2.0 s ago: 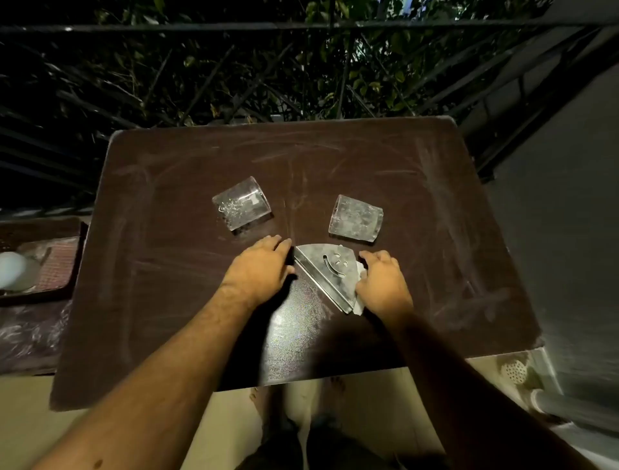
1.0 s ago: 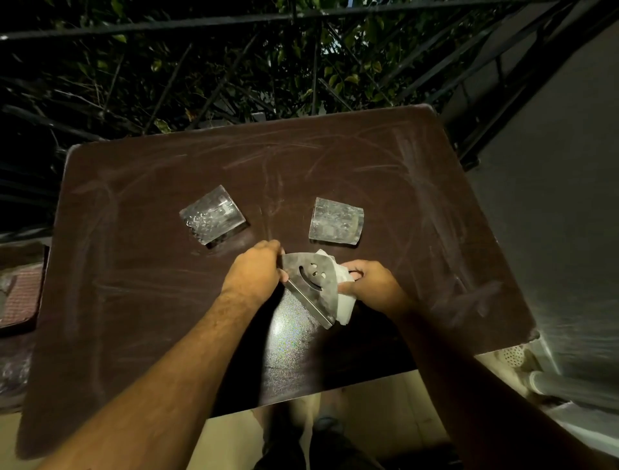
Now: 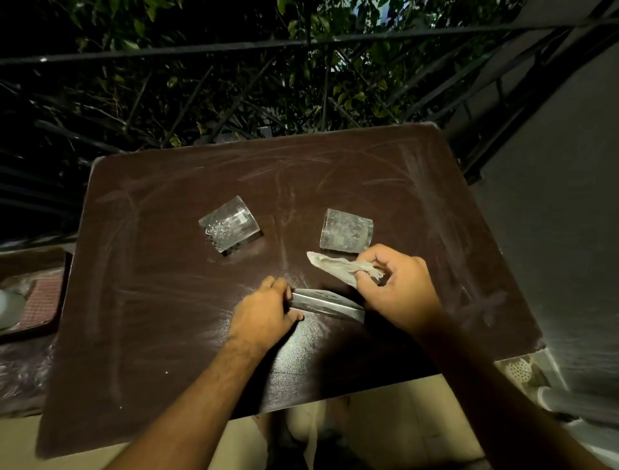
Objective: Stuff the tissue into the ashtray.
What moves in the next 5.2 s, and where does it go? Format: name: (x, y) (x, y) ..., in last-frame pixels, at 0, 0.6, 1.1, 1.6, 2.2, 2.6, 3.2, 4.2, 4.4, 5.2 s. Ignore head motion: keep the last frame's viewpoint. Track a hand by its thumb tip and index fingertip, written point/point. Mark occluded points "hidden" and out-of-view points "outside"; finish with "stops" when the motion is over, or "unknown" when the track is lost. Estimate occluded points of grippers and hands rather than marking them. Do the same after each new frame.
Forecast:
metal fan-shaped holder (ashtray): (327, 304) (325, 312) (325, 312) (325, 312) (325, 312) (325, 313) (321, 310) (204, 292) (133, 299) outside
white tissue: (342, 268) (309, 244) (329, 285) (324, 294) (326, 302) (325, 299) (323, 298) (211, 282) (144, 289) outside
left hand: (303, 313)/(287, 297) (304, 258)/(311, 245) (303, 289)/(316, 281) (292, 300)/(301, 291) (292, 302)/(301, 295) (293, 302)/(304, 293) (297, 309)/(304, 277) (169, 295)/(175, 277) (98, 308)/(106, 286) outside
right hand: (360, 274)/(358, 272) (328, 249)/(313, 229) (344, 299)/(339, 291) (349, 308)/(342, 301) (353, 312)/(345, 306) (354, 316)/(344, 308) (339, 331)/(347, 293) (231, 296)/(226, 268) (168, 302)/(161, 276) outside

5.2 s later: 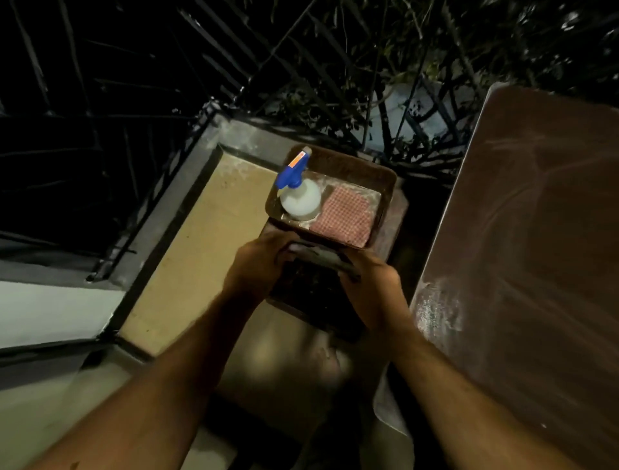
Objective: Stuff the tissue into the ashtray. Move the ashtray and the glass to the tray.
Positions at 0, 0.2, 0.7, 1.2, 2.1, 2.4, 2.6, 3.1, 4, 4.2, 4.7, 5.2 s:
left hand: (290, 249)/(301, 241) (286, 254)/(294, 240) (285, 255)/(286, 244) (289, 253)/(285, 234) (583, 290)/(601, 253) outside outside outside outside outside outside outside
right hand: (346, 276)/(340, 250) (335, 275)/(333, 251) (328, 268)/(327, 254) (323, 268)/(333, 255) outside outside outside outside outside outside outside outside

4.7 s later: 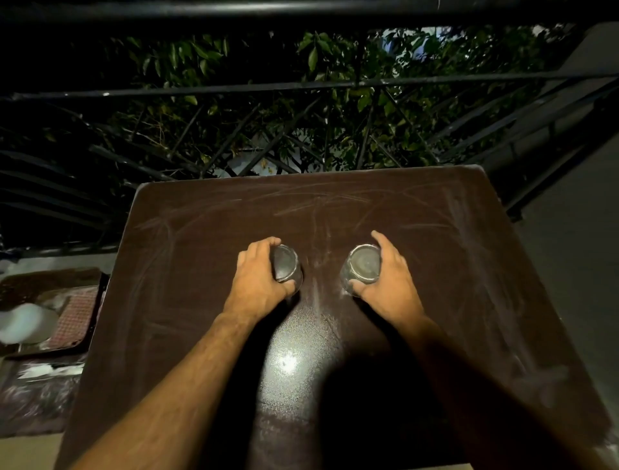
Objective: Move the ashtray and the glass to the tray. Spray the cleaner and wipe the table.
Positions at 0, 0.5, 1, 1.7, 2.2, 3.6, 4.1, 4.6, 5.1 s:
clear glass tumbler: (284, 266) (279, 265) (209, 273) outside outside outside stops
cloudy glass tumbler: (362, 267) (365, 266) (309, 267) (52, 297) (45, 386) (62, 393) stops
spray bottle with blue nozzle: (23, 324) (23, 324) (23, 324) (23, 324) (23, 324) (23, 324) (23, 324) (22, 317) (2, 321)
red checkered cloth: (73, 319) (73, 319) (73, 319) (73, 319) (73, 319) (73, 319) (73, 319) (74, 310) (75, 302)
left hand: (297, 285)/(277, 239) (305, 287)/(271, 252) (234, 296)/(202, 253) outside outside outside outside (12, 310)/(2, 297) outside
right hand: (348, 286)/(374, 232) (338, 283)/(369, 249) (273, 283)/(304, 246) outside/(5, 283) outside/(13, 367) (7, 393)/(54, 363) (51, 334)/(68, 308) unknown

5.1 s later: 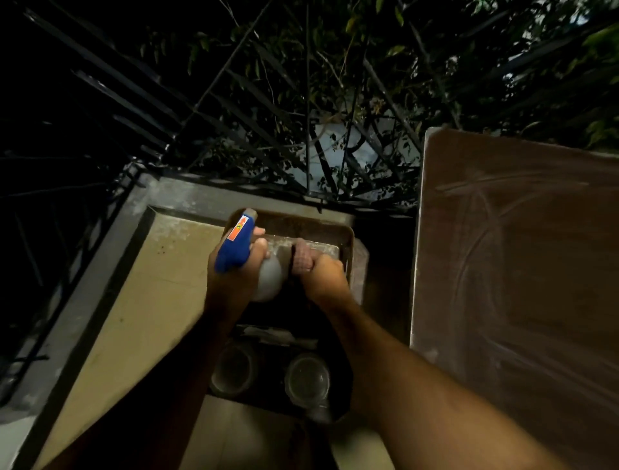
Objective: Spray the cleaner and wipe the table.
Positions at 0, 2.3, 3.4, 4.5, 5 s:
spray bottle with blue nozzle: (254, 266) outside outside outside outside
red checkered cloth: (304, 258) outside outside outside outside
left hand: (265, 234)/(267, 227) outside outside outside outside
right hand: (293, 259)/(293, 259) outside outside outside outside

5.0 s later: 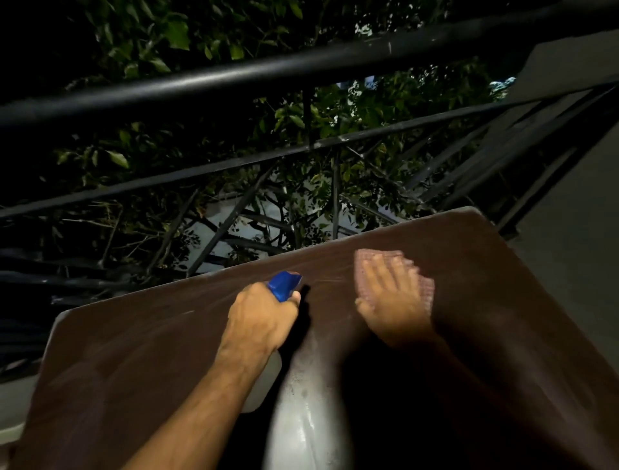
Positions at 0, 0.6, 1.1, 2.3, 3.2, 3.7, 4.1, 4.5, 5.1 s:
spray bottle with blue nozzle: (266, 347) (242, 362) (228, 356) (141, 400) (74, 418) (62, 413) (18, 432) outside outside
red checkered cloth: (391, 280) (385, 265) (365, 266) (344, 281) (259, 317) (210, 308) (192, 334) (105, 330) (118, 380)
left hand: (294, 291)/(278, 308) (279, 300)/(248, 325) (264, 291)/(233, 318) (180, 324)/(152, 352) (116, 334)/(92, 369) (101, 330)/(81, 365) (34, 344)/(33, 373) outside (0, 370)/outside
right hand: (359, 299)/(368, 262) (358, 279)/(367, 245) (334, 283)/(345, 246) (306, 280)/(325, 253) (228, 325)/(240, 286) (179, 320)/(189, 281) (164, 353)/(167, 309) (69, 349)/(74, 309) (92, 413)/(86, 368)

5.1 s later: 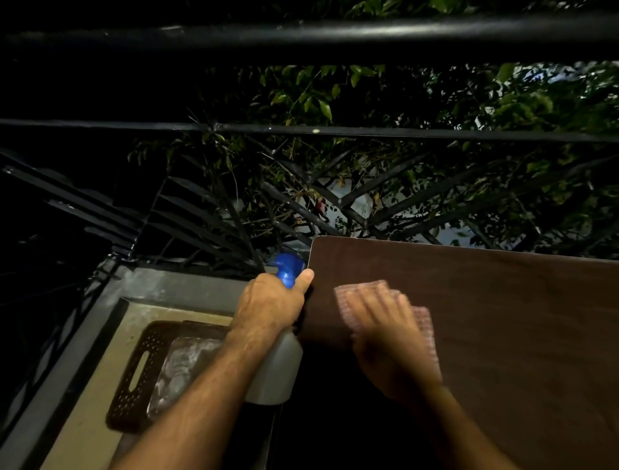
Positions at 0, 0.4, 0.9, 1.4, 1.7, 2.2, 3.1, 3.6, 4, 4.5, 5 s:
spray bottle with blue nozzle: (279, 339) (291, 382) outside outside outside outside outside outside outside outside outside
red checkered cloth: (385, 319) (417, 285) (403, 404) (384, 407) outside outside outside outside outside outside outside
left hand: (308, 268)/(280, 293) (325, 303)/(297, 336) (323, 360)/(299, 406) (302, 440)/outside outside outside outside outside outside outside outside
right hand: (359, 338)/(351, 294) (383, 287)/(390, 251) (385, 441)/(347, 399) (359, 442)/(335, 384) outside outside/(301, 454) outside outside/(283, 468) outside outside outside

